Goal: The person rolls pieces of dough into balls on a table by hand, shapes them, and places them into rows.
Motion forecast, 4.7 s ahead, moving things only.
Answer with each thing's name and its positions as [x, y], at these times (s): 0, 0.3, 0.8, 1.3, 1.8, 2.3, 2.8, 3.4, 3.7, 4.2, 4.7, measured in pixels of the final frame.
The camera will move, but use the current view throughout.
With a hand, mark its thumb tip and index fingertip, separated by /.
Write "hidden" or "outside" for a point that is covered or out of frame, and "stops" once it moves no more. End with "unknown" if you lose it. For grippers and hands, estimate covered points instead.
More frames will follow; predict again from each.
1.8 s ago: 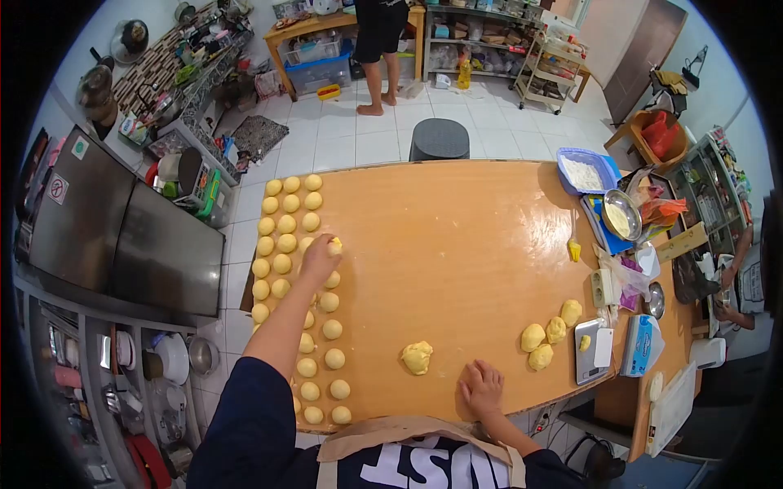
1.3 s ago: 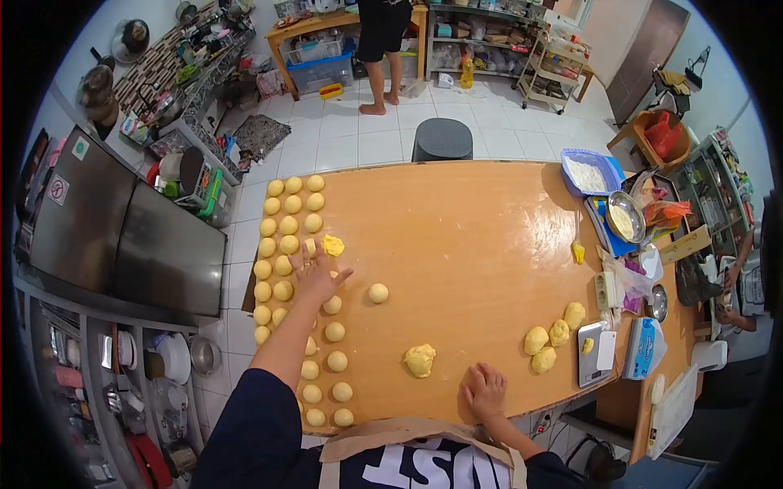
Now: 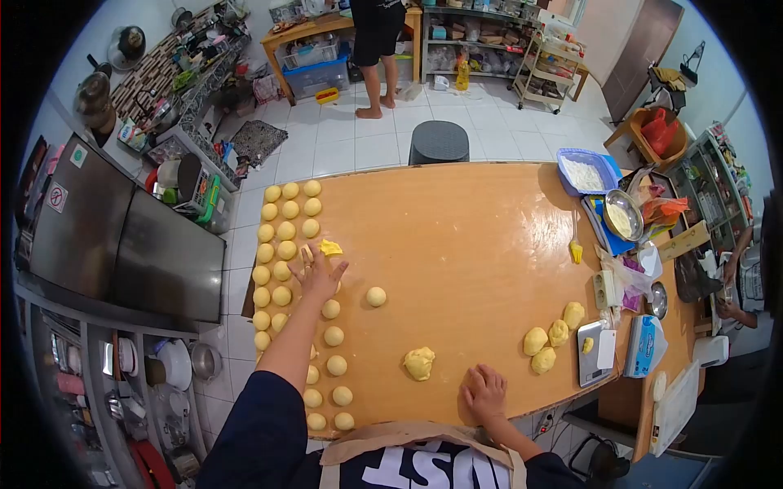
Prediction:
yellow butter lump: [330, 248] [331, 248] [342, 244] [329, 244] [333, 242] [354, 245] [355, 244] [373, 249] [351, 240] [361, 244] [367, 247]
left hand: [348, 262]/[309, 244] [355, 263]/[314, 244] [353, 257]/[323, 231] [351, 259]/[312, 236] [362, 260]/[323, 234] [380, 267]/[346, 240] [364, 255]/[331, 229] [383, 267]/[355, 234] [366, 266]/[336, 230] [381, 270]/[352, 239] [351, 261]/[318, 232]

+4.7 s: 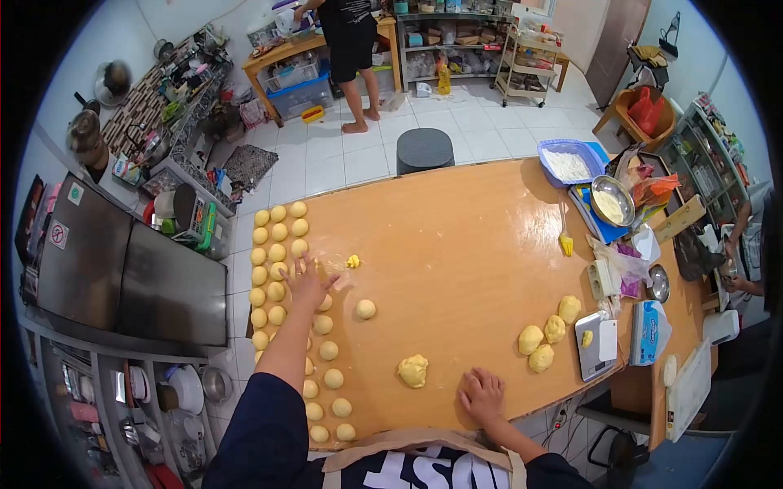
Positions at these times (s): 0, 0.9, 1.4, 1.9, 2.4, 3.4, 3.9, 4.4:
yellow butter lump: [354, 262] [354, 262] [354, 262] [354, 262] [354, 262] [354, 262] [330, 264] [356, 264]
left hand: [339, 277]/[305, 252] [337, 283]/[300, 247] [344, 287]/[304, 258] [338, 283]/[294, 258] [340, 276]/[300, 261] [362, 272]/[333, 245] [349, 278]/[315, 257] [373, 286]/[343, 255]

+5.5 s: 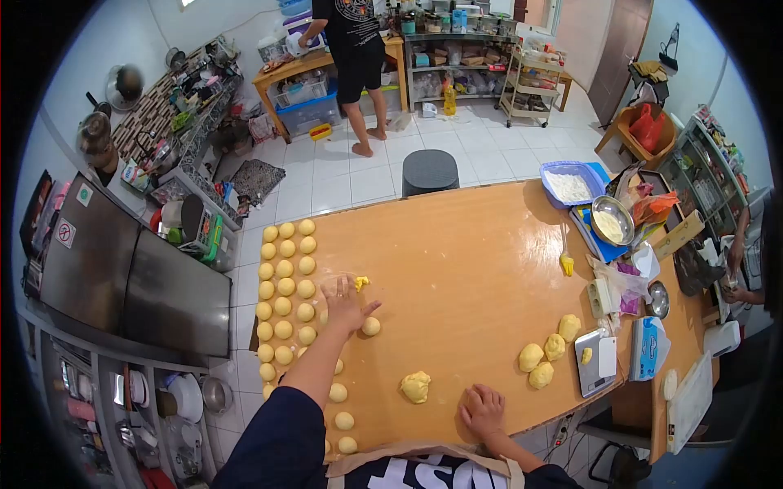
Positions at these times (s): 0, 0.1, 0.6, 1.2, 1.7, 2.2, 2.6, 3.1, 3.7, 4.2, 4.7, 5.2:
left hand: [381, 305]/[349, 276] [385, 310]/[355, 275] [346, 271]/[335, 258] [362, 280]/[347, 260] [369, 268]/[350, 249] [371, 269]/[348, 243] [363, 309]/[388, 289] [421, 417]/[399, 364] [381, 467]/[399, 394] [409, 437]/[383, 390] [406, 413]/[379, 372] [406, 452]/[383, 413]
right hand: [462, 407]/[469, 391] [462, 408]/[469, 392] [463, 409]/[470, 393] [463, 407]/[470, 392] [463, 408]/[470, 392] [463, 408]/[469, 391] [464, 406]/[472, 388] [443, 389]/[466, 327] [417, 446]/[445, 385] [456, 395]/[470, 368] [454, 359]/[466, 334] [415, 422]/[407, 403]

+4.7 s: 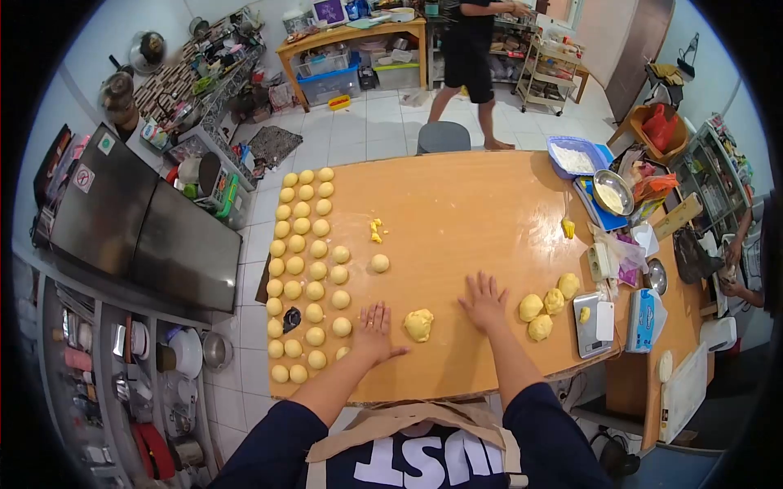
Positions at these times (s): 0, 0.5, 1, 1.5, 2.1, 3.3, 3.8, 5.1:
smooth dough ball: [380, 263] [380, 263] [380, 263] [380, 263] [380, 263] [380, 264] [380, 259] [341, 237]
pale yellow dough piece: [418, 324] [426, 338] [439, 333] [441, 335] hidden [431, 327] [431, 327] [429, 341]
left hand: [408, 351]/[385, 307] [404, 394]/[386, 351] [403, 396]/[386, 353] unknown
right hand: [459, 298]/[471, 277] [416, 361]/[410, 340] [427, 354]/[424, 336] [434, 346]/[436, 332] [402, 316]/[406, 297] [448, 319]/[449, 303] [441, 321]/[450, 300] [421, 352]/[416, 345]

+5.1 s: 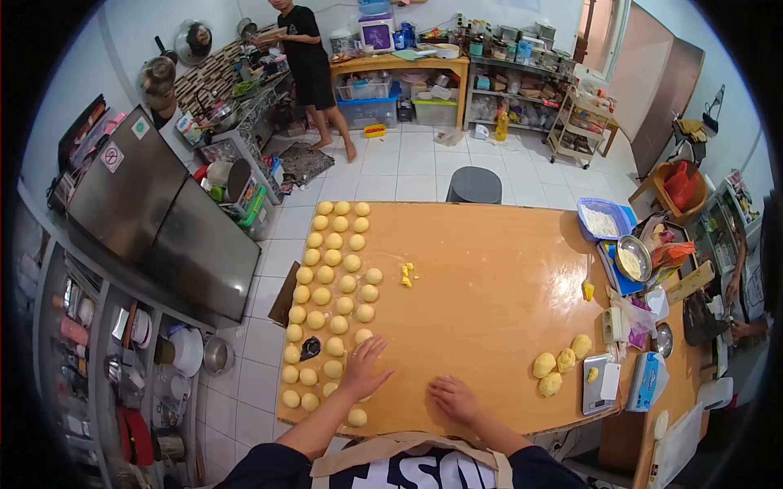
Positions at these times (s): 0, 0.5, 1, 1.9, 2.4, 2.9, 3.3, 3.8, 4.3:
pale yellow dough piece: [445, 388] [447, 393] [449, 395] [442, 390] [450, 389] [450, 376] [449, 378] [447, 365] [438, 365]
left hand: [391, 371]/[383, 341] [361, 421]/[355, 400] [395, 433]/[390, 410] [404, 436]/[400, 401] [407, 425]/[405, 394] [409, 425]/[409, 390] stops
right hand: [435, 397]/[431, 390] [436, 405]/[435, 393] [438, 405]/[438, 394] [434, 401]/[433, 388] [440, 392]/[440, 384] [440, 377]/[443, 367] [439, 382]/[443, 371] [433, 367]/[442, 352] [420, 371]/[431, 355]

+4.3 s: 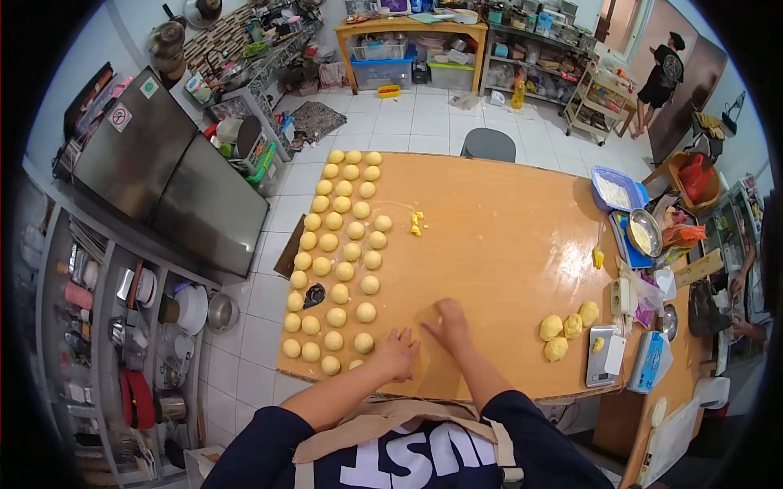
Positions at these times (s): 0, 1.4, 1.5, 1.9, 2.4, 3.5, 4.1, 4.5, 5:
pale yellow dough piece: [444, 317] [461, 338] [462, 325] [463, 328] [458, 348] [434, 365] [452, 363] [441, 361] [438, 338]
left hand: [409, 378]/[417, 340] [412, 374]/[423, 333] [413, 373]/[424, 333] [413, 377]/[426, 334] [430, 338]/[409, 320] [422, 364]/[438, 332] [434, 352]/[464, 334] [428, 360]/[449, 329] [431, 337]/[442, 312]
right hand: [426, 322]/[437, 306] [451, 346]/[456, 331] [451, 332]/[458, 316] [451, 338]/[461, 316] [451, 359]/[462, 335] [451, 379]/[449, 376] [473, 372]/[475, 369] [464, 373]/[462, 371] [455, 347]/[456, 342]

